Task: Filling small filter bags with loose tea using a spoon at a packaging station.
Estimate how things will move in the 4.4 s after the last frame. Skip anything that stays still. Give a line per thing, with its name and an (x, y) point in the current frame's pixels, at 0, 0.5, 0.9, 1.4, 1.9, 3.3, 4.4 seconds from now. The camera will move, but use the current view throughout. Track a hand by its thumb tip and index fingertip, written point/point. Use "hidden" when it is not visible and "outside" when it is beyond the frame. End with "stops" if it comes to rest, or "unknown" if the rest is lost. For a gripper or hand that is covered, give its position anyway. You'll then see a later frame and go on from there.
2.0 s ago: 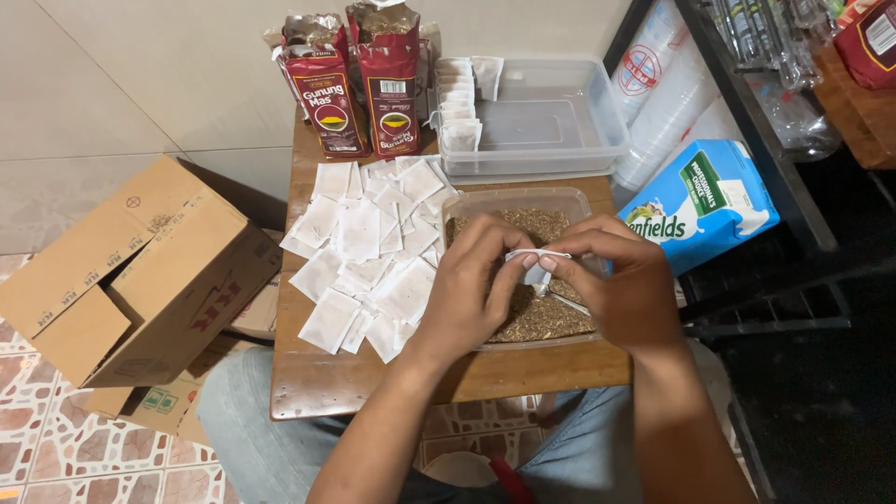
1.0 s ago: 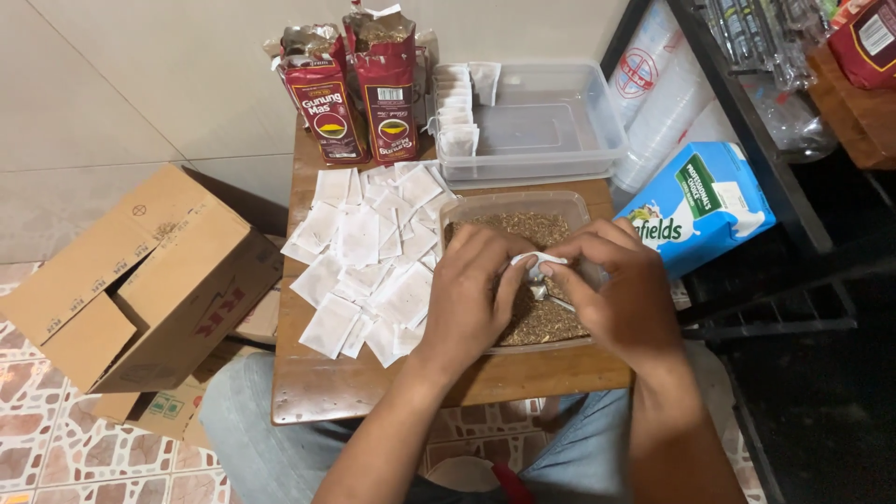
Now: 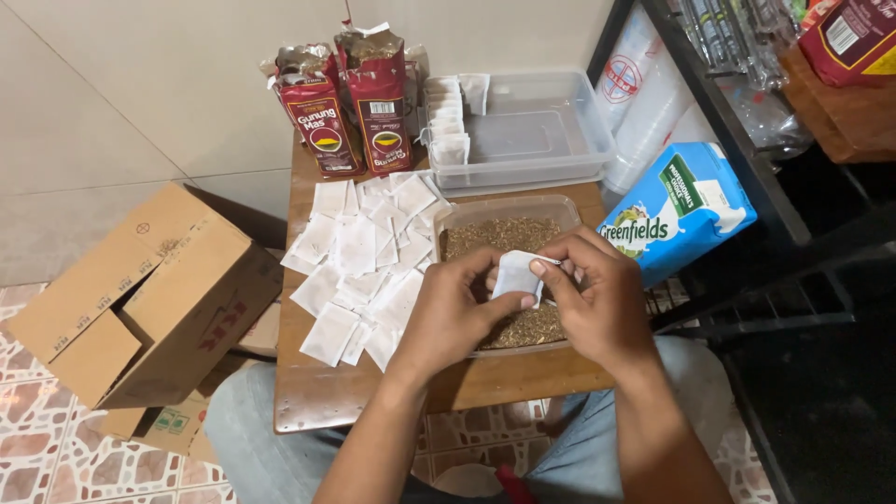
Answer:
left hand: (522, 306)/(519, 275) (507, 259)/(508, 258) (509, 271)/(515, 270) (514, 297)/(508, 276) (523, 309)/(513, 269) (513, 265)/(512, 264) (525, 289)/(516, 268)
right hand: (535, 261)/(537, 266) (533, 265)/(531, 263) (530, 263)/(530, 263) (532, 265)/(535, 269) (530, 256)/(533, 263) (540, 256)/(537, 266) (537, 245)/(532, 247)

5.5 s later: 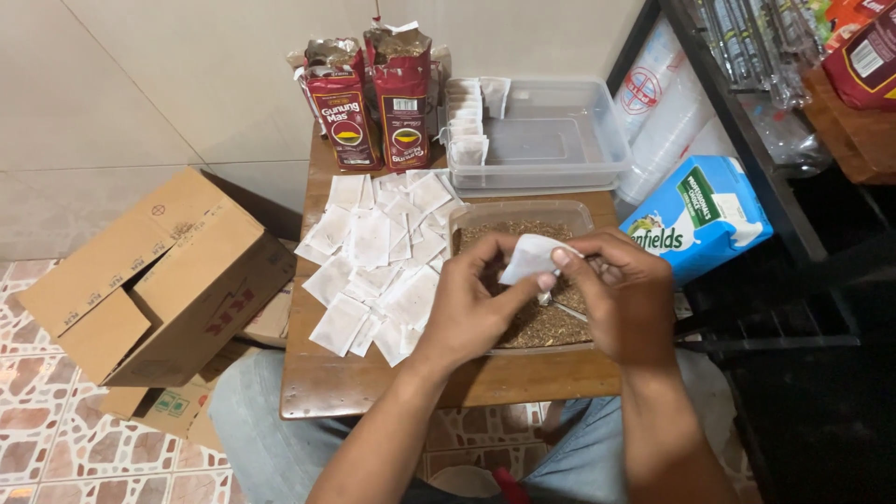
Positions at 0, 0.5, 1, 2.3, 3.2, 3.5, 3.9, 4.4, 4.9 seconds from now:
white tea filter bag: (533, 259) (532, 240) (528, 268) (540, 258) (536, 261) (534, 259) (534, 265) (533, 261) (545, 243)
left hand: (550, 284)/(539, 257) (542, 276)/(522, 207) (554, 292)/(533, 210) (561, 288)/(540, 268) (549, 287)/(546, 267) (560, 289)/(547, 268) (530, 257)/(523, 259) (542, 291)/(534, 263) (550, 282)/(507, 214)
right hand: (558, 252)/(550, 251) (536, 250)/(539, 246) (548, 252)/(546, 252) (566, 245)/(566, 244) (560, 249)/(560, 253) (555, 248)/(558, 252) (541, 253)/(542, 249) (553, 248)/(554, 250) (568, 237)/(574, 239)

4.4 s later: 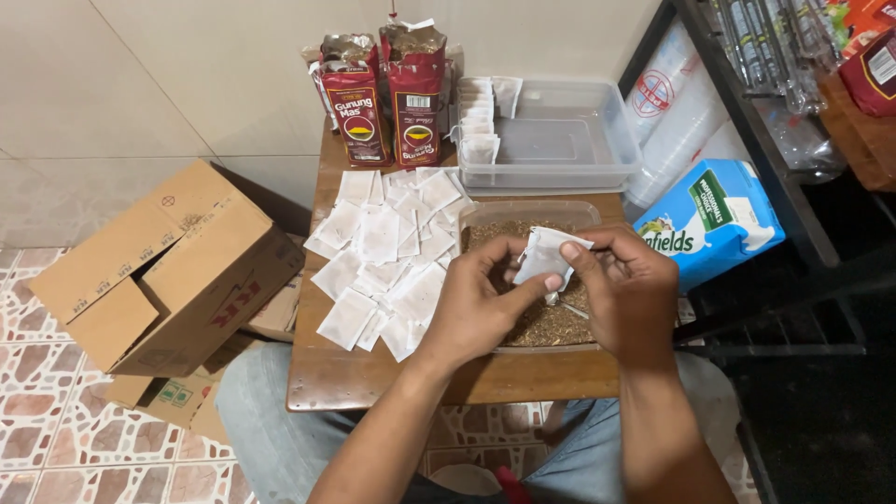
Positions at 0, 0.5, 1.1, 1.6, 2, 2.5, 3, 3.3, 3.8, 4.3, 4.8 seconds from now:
white tea filter bag: (546, 258) (558, 240) (551, 259) (555, 264) (550, 266) (563, 266) (564, 251) (543, 247) (561, 271) (548, 191) (508, 100)
left hand: (554, 287)/(547, 260) (563, 279)/(522, 209) (570, 278)/(580, 256) (550, 262)/(553, 261) (536, 242)/(542, 253) (574, 296)/(567, 280) (580, 290)/(544, 225) (571, 282)/(564, 232) (556, 261)/(555, 255) (520, 247)/(487, 200) (474, 284)/(469, 268)
right hand: (567, 245)/(568, 247) (582, 234)/(588, 237) (573, 244)/(572, 243) (568, 245)/(563, 254) (564, 248)/(566, 255) (587, 248)/(587, 251) (593, 241)/(593, 247) (573, 243)/(563, 234) (566, 252)/(570, 260) (560, 190)/(564, 181) (519, 106)/(518, 96)

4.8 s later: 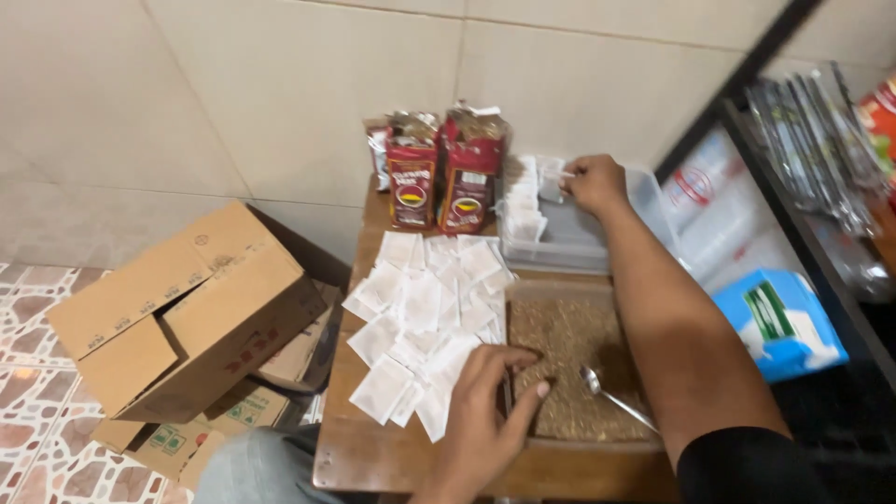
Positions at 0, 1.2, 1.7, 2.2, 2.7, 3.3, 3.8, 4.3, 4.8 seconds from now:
white tea filter bag: (419, 301) (419, 301) (419, 301) (419, 301) (419, 301) (416, 302) (431, 277) (498, 306) (523, 345)
left hand: (543, 381)/(536, 362) (506, 368)/(504, 353) (491, 370)/(489, 354) (505, 367)/(502, 353) (396, 333)/(384, 318) (385, 354)/(384, 333) (392, 331)/(377, 302) (508, 321)/(501, 322) (539, 362)/(541, 354)
right hand: (563, 186)/(563, 176) (545, 192)/(556, 191) (543, 192)/(557, 192) (545, 182)/(561, 189) (561, 139)/(580, 139) (430, 332)/(419, 312) (441, 270)/(439, 269) (525, 320)/(511, 285) (554, 356)/(544, 350)

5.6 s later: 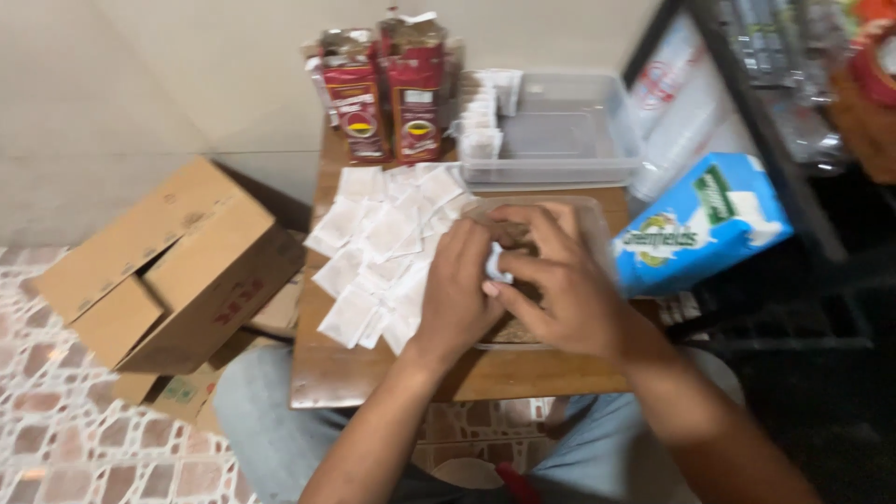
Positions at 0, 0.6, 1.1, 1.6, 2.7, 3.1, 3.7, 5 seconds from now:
white tea filter bag: (497, 263) (552, 261) (467, 269) (469, 285) (492, 271) (524, 273) (536, 280) (499, 266)
metal spoon: (586, 307) (586, 307) (586, 307) (603, 296) (620, 289) (642, 278) (620, 251) (612, 298)
left hand: (516, 269)/(513, 240) (571, 262)/(558, 235) (500, 260)/(484, 254) (503, 270)/(481, 269) (471, 276)/(485, 252) (499, 275)/(512, 264) (534, 282)/(532, 269) (504, 268)/(491, 265)
right hand: (493, 291)/(503, 284) (544, 284)/(552, 282) (610, 306)/(631, 302) (657, 279)/(663, 278) (662, 282)/(629, 284) (688, 262)/(655, 271) (647, 215)/(629, 273) (649, 282)/(618, 297)

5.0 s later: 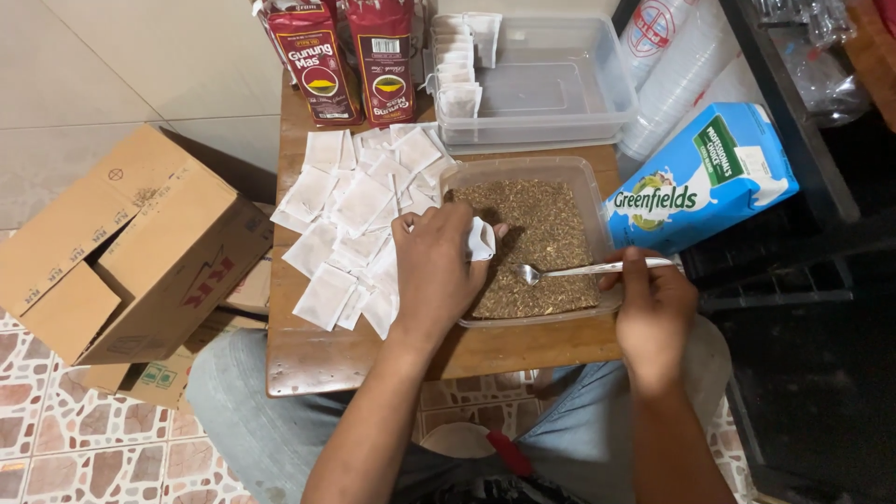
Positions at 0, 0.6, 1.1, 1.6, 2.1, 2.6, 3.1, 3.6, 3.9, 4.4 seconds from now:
white tea filter bag: (480, 239) (508, 254) (521, 261) (515, 260) (508, 254) (498, 251) (519, 258) (520, 260) (516, 259) (490, 247)
metal spoon: (599, 267) (645, 244) (610, 224) (617, 220) (608, 282) (638, 262) (625, 225) (601, 203) (606, 209) (619, 254)
left hand: (485, 242)/(472, 239) (497, 264)/(497, 245) (512, 277)/(509, 252) (509, 269)/(510, 260) (509, 261)/(511, 249) (480, 261)/(487, 242) (511, 275)/(513, 247) (513, 276)/(514, 254) (507, 272)/(512, 258) (528, 235)/(501, 250)
right hand: (640, 250)/(607, 267) (695, 218)/(662, 238) (651, 179)/(632, 239) (677, 177)/(643, 201) (650, 264)/(621, 283) (684, 236)/(656, 256) (676, 189)/(644, 231) (639, 155)/(620, 189) (654, 158)/(629, 200) (676, 232)/(650, 245)

